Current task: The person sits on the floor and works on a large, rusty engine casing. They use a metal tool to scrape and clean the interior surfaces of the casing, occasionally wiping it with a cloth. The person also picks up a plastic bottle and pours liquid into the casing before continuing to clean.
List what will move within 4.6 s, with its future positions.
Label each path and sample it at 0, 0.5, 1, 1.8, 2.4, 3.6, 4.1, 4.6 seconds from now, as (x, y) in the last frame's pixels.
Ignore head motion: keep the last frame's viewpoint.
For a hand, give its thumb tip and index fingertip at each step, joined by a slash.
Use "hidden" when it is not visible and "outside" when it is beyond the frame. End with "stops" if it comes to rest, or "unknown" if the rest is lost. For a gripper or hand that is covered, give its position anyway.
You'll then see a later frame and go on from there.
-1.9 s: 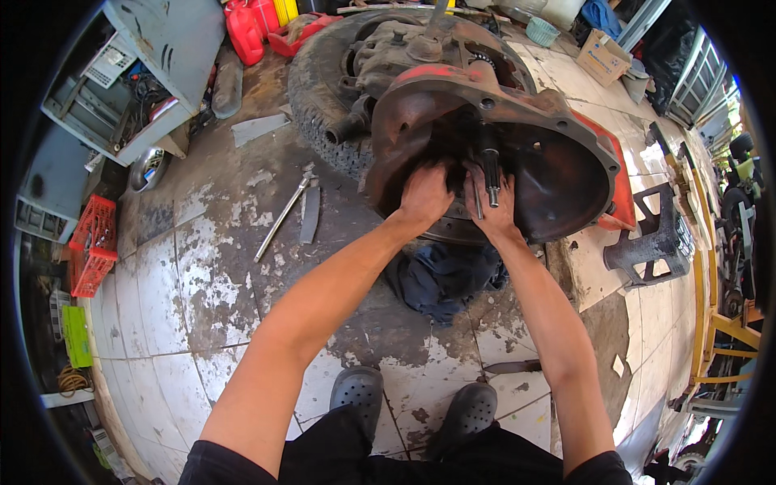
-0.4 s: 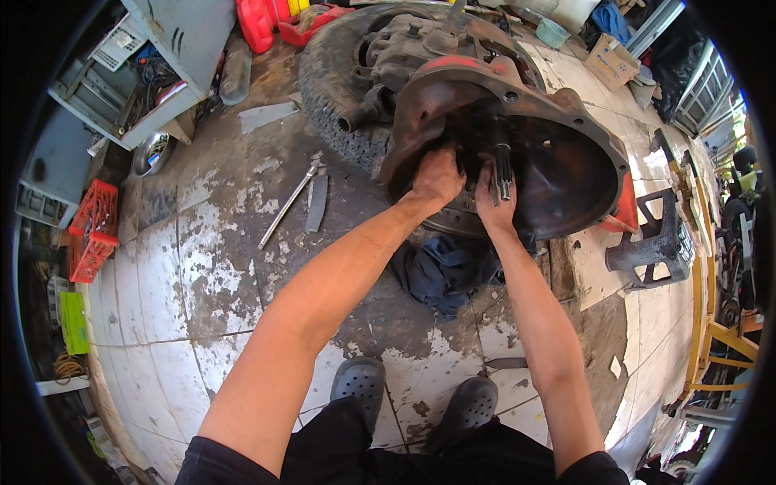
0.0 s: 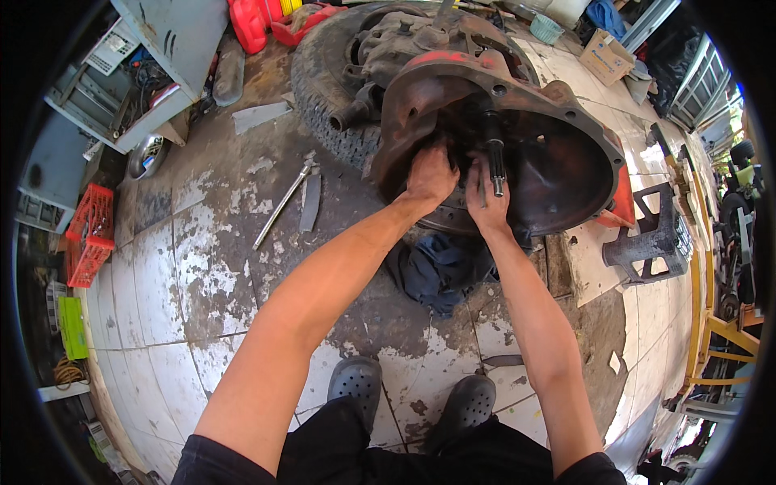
small paintbrush with a pale handle: (481, 183) (494, 201) (497, 210) (488, 207) stops
left hand: (453, 159)/(450, 142) (468, 136)/(461, 136) (471, 133)/(461, 141) (473, 140)/(466, 137) (480, 151)/(468, 143) (476, 139)/(471, 134) (474, 139)/(465, 135) (467, 133)/(458, 133)
right hand: (475, 166)/(474, 153) (493, 192)/(495, 172) (485, 200)/(489, 179) (482, 199)/(483, 182) stops

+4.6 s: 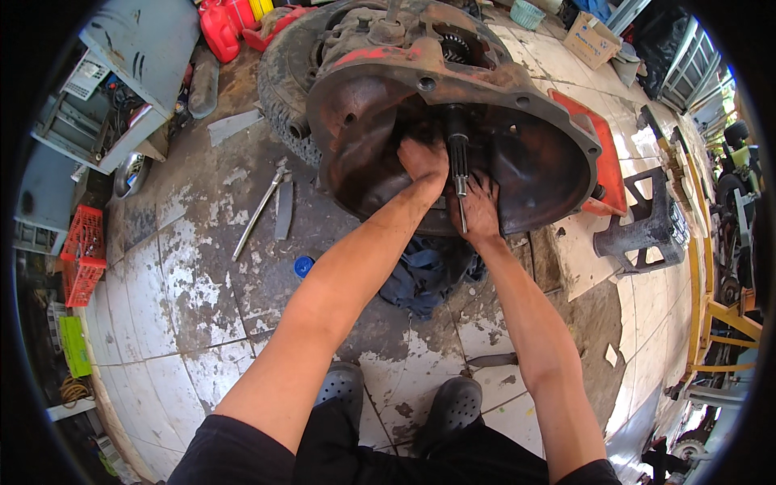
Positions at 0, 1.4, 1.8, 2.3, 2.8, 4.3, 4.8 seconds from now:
small paintbrush with a pale handle: (461, 207) (480, 183) (466, 183) (431, 183) (442, 176) (419, 180) (424, 168)
left hand: (434, 128)/(425, 128) (397, 199)/(398, 189) (390, 203)/(393, 190) (392, 197)/(393, 192) (389, 194)/(394, 191) (372, 126)/(360, 119) (365, 124)/(356, 124)
right hand: (448, 194)/(449, 176) (460, 158)/(463, 156) (450, 163)/(458, 159) (443, 160)/(444, 151) (444, 154)/(446, 146) (412, 162)/(414, 144) (427, 146)/(431, 128)

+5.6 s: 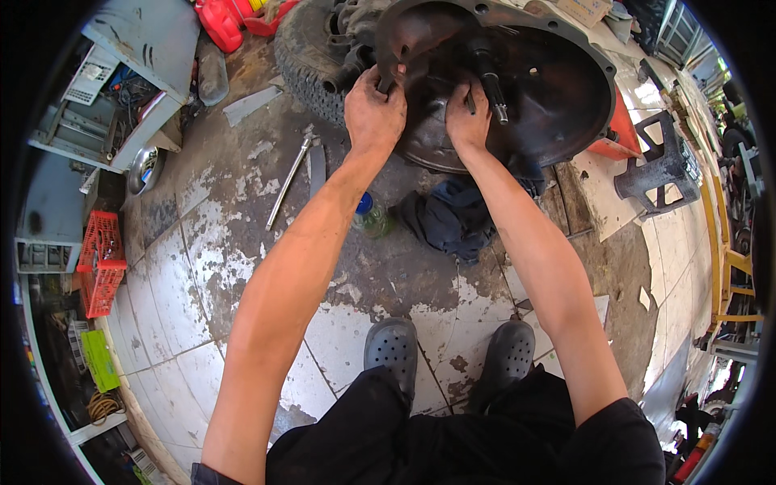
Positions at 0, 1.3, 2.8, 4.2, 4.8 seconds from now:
small paintbrush with a pale handle: (469, 97) (466, 85) (477, 114) (465, 123) (453, 122)
right hand: (462, 80)/(465, 69) (456, 65)/(447, 59) (462, 103)/(461, 95) (467, 107)/(467, 97) (446, 103)/(447, 92)

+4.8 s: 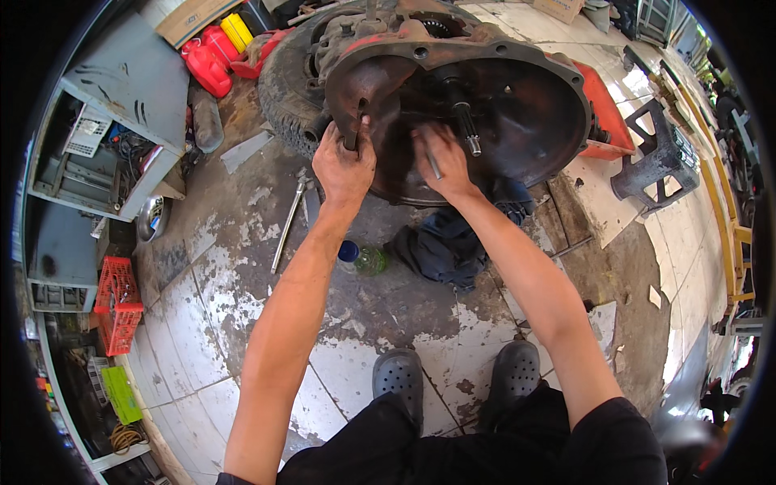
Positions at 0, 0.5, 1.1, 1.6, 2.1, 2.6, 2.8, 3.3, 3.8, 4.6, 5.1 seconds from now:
small paintbrush with a pale handle: (429, 156) (435, 144) (431, 161) (452, 154) (458, 150) (440, 152) (456, 155) (440, 161) (454, 150) (502, 131) (527, 151)
right hand: (420, 138)/(420, 126) (421, 124)/(420, 117) (431, 138)/(429, 127) (444, 141)/(440, 132) (444, 144)/(442, 132) (437, 138)/(433, 126) (447, 146)/(443, 134) (431, 145)/(426, 136) (449, 141)/(448, 125) (491, 109)/(493, 96) (518, 139)/(517, 137)

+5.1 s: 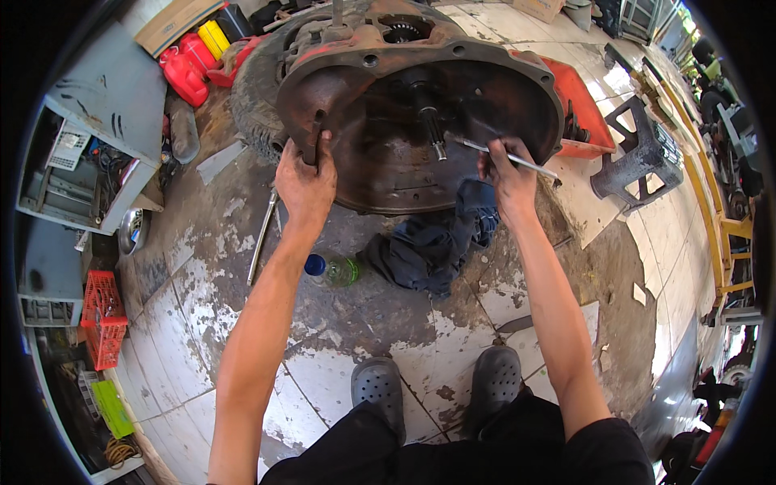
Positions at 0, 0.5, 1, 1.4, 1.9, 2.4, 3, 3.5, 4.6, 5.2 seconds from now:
small paintbrush with a pale handle: (501, 155) (487, 201) (457, 207) (457, 221) (511, 212) (475, 138) (477, 144) (475, 146) (471, 150) hidden
left hand: (323, 132)/(313, 126) (423, 211)/(411, 190) (387, 193)/(391, 198) (390, 192)/(398, 202) (429, 162)/(418, 161) (455, 167)/(446, 127) (446, 163)/(443, 129) stops
right hand: (491, 143)/(490, 141) (490, 213)/(488, 198) (488, 205)/(461, 196) (453, 237)/(448, 217) (490, 197)/(482, 177) (470, 127)/(460, 109) (472, 137)/(457, 121) (467, 140)/(455, 123) (470, 144)/(454, 125) (455, 149)/(446, 122)

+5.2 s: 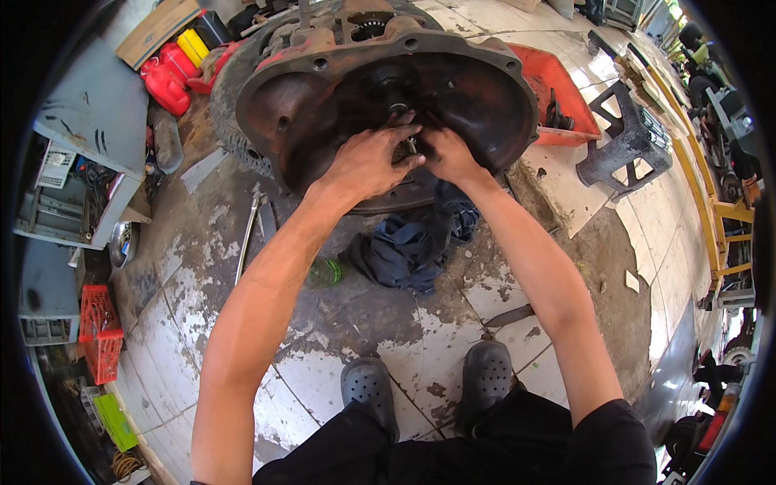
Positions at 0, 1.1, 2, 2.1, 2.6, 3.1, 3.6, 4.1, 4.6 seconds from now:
small paintbrush with a pale handle: hidden (451, 129) (466, 134) (466, 134) (475, 137) (449, 120) (443, 126) (456, 121) (451, 120)
left hand: (425, 160)/(421, 128) (424, 161)/(420, 126) (431, 157)/(425, 126) (430, 157)/(424, 125) (431, 160)/(423, 130) (420, 169)/(420, 141) (421, 175)/(422, 146) (415, 179)/(430, 139) (422, 164)/(424, 135)
right hand: (435, 142)/(424, 115) (442, 125)/(435, 104) (444, 122)/(436, 106) (441, 124)/(434, 108) (455, 139)/(455, 138) (442, 117)/(442, 102) (436, 124)/(441, 94) (448, 109)/(453, 99) (441, 109)/(449, 99)

